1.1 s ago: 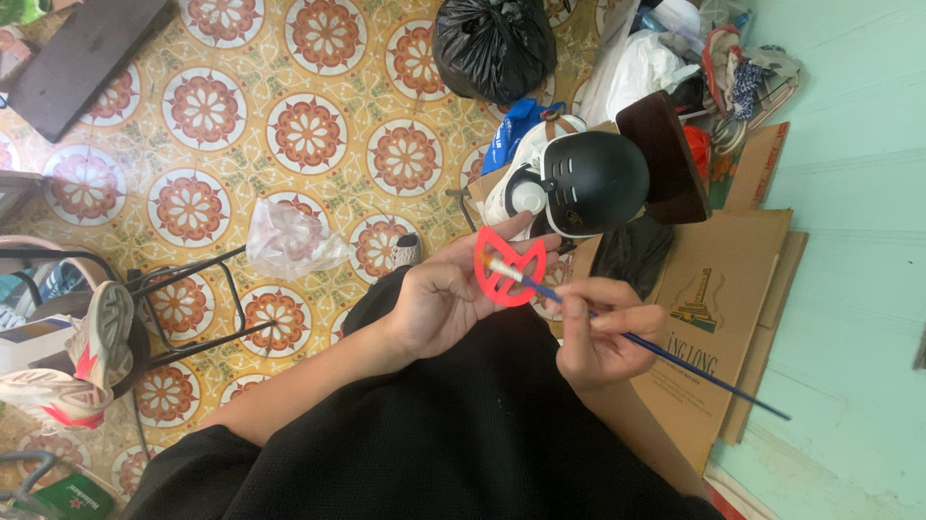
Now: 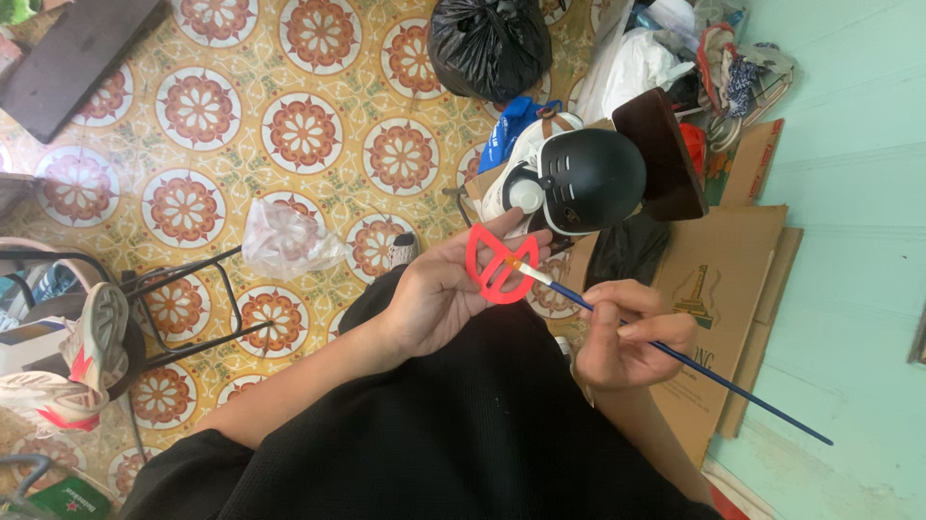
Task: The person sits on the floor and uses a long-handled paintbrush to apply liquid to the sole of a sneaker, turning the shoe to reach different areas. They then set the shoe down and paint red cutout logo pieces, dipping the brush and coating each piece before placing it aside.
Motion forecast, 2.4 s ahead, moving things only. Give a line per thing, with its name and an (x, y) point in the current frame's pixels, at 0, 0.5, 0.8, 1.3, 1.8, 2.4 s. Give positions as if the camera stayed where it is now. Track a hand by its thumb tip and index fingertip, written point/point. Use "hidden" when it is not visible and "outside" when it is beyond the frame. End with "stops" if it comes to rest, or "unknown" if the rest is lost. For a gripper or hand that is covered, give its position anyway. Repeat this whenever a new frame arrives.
long blue paintbrush: (670, 351) (653, 339) (655, 341) (664, 343) (655, 353) (622, 355)
left hand: (484, 275)/(516, 213) (486, 280)/(517, 212) (483, 284)/(519, 213) (477, 288)/(522, 214) (462, 286)/(522, 211) (466, 289)/(525, 216)
right hand: (607, 300)/(635, 320) (590, 295)/(624, 309) (589, 295)/(621, 311) (602, 294)/(631, 315) (591, 304)/(620, 321) (557, 313)/(594, 324)

